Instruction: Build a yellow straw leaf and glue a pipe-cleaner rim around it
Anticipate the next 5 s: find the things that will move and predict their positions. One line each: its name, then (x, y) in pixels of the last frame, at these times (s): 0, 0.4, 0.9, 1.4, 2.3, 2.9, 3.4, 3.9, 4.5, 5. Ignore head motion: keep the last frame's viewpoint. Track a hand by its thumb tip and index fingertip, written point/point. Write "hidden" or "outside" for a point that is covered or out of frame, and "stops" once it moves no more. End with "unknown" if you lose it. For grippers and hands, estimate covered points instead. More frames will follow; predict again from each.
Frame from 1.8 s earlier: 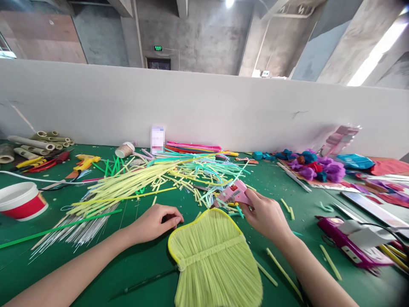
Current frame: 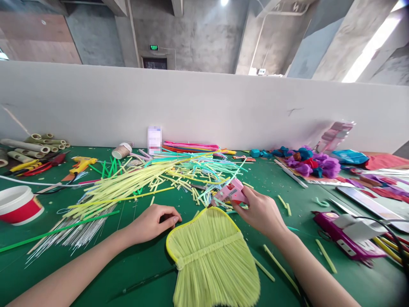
pink hot glue gun: (233, 191) (232, 192) (232, 192) (232, 191) (232, 191) (234, 190) (234, 190) (237, 190) (239, 190) (241, 189)
right hand: (235, 200)/(240, 199) (234, 201)/(239, 200) (237, 199)/(242, 203) (239, 199)/(244, 203) (239, 199)/(243, 201) (240, 198)/(244, 200) (241, 198)/(244, 201) (243, 198)/(246, 200) (245, 198)/(250, 202) (247, 198)/(253, 202)

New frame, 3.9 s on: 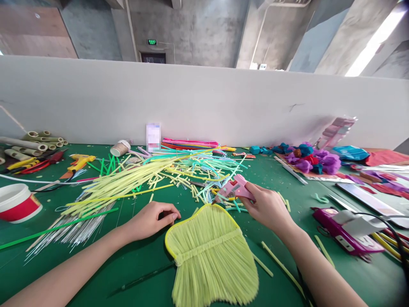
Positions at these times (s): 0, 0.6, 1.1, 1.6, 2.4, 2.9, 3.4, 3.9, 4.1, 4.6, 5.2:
pink hot glue gun: (236, 187) (238, 187) (240, 186) (241, 186) (240, 186) (239, 187) (239, 187) (243, 185) (247, 186) (262, 179) (273, 188)
left hand: (179, 215)/(180, 221) (178, 215)/(180, 220) (179, 214)/(180, 220) (178, 215)/(180, 221) (179, 215)/(180, 220) (179, 215)/(180, 220) (178, 215)/(180, 220) (179, 215)/(180, 221) (179, 215)/(180, 221) (196, 254)/(205, 238) (235, 292)/(242, 279)
right hand: (242, 195)/(245, 197) (244, 195)/(250, 198) (246, 195)/(252, 198) (244, 196)/(253, 198) (244, 196)/(251, 198) (244, 195)/(249, 197) (245, 196)/(251, 199) (245, 197)/(253, 198) (248, 195)/(257, 196) (257, 185)/(267, 190) (270, 191)/(280, 197)

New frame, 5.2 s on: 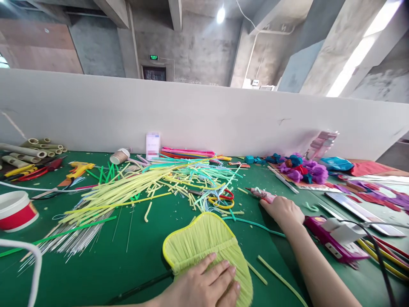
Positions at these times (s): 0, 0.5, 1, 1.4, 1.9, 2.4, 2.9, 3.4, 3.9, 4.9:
pink hot glue gun: (265, 196) (258, 198) (246, 200) stops
yellow straw leaf: (208, 254) (194, 250) (188, 251) (192, 250) (174, 268) (176, 272) stops
yellow pipe cleaner: (118, 205) (118, 205) (114, 204) (123, 166) (182, 197) (192, 199) (193, 198) (194, 200) (194, 205) (198, 201)
left hand: (231, 298)/(237, 285) (187, 293)/(198, 286) (178, 304)/(181, 304) (150, 239)/(155, 233) (151, 224)/(151, 233) (156, 211)/(162, 211) (161, 217)/(163, 218) (162, 224)/(164, 225) (161, 227)/(164, 226) (163, 235)/(164, 226)
right hand: (263, 199)/(273, 205) (235, 191)/(237, 196) (128, 204)/(128, 201) (154, 163)/(151, 163) (198, 178)/(195, 183) (209, 184)/(203, 187) (207, 187)/(202, 191) (205, 194)/(203, 195) (196, 202)/(197, 204) (182, 218)/(178, 218)

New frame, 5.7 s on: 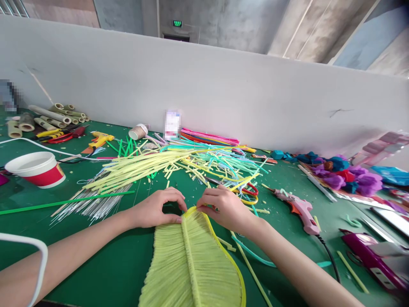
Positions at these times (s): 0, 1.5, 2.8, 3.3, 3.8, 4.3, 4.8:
yellow pipe cleaner: (225, 194) (233, 194) (235, 200) (237, 201) (240, 203) (238, 202) (245, 221)
left hand: (184, 223)/(186, 214) (186, 207)/(186, 210) (191, 206)/(190, 211) (191, 206)/(191, 207) (191, 203)/(192, 207) (195, 206)/(193, 207) (185, 204)/(187, 203)
right hand: (199, 208)/(198, 210) (200, 204)/(197, 207) (198, 209)/(197, 212) (199, 212)/(196, 214) (199, 208)/(194, 209) (198, 207)/(195, 207) (213, 213)/(206, 213)

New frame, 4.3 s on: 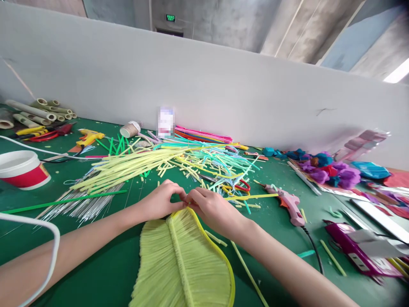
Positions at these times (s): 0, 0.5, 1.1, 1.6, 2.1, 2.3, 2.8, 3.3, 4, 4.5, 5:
yellow pipe cleaner: (230, 198) (236, 216) (225, 230) (225, 232) (229, 233) (229, 233) (228, 233) (229, 234) (208, 225) (202, 224) (201, 222)
left hand: (188, 204)/(186, 204) (178, 202)/(180, 201) (156, 242)/(170, 206) (165, 248)/(172, 216) (166, 248)/(177, 204) (166, 249)/(179, 206) (166, 248)/(178, 208) (166, 249)/(173, 216) (174, 247)/(186, 204) (174, 244)/(186, 205) (181, 248)/(196, 210)
right hand: (191, 204)/(188, 204) (206, 209)/(199, 210) (196, 214)/(189, 215) (194, 217)/(187, 219) (197, 221)/(190, 222) (198, 221)/(191, 222) (198, 220)/(192, 222) (200, 223)/(194, 226) (210, 226)/(201, 225) (210, 233)/(199, 229) (217, 233)/(203, 231)

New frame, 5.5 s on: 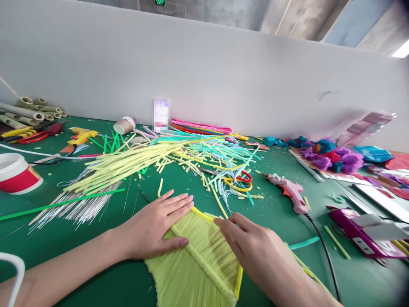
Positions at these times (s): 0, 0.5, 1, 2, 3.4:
left hand: (186, 247)/(198, 204) (186, 234)/(196, 201) (168, 187)/(165, 180) (202, 235)/(207, 211) (191, 240)/(196, 223)
right hand: (231, 231)/(214, 222) (234, 225)/(218, 223) (235, 227)/(218, 224) (237, 224)/(218, 221) (235, 223)/(218, 218)

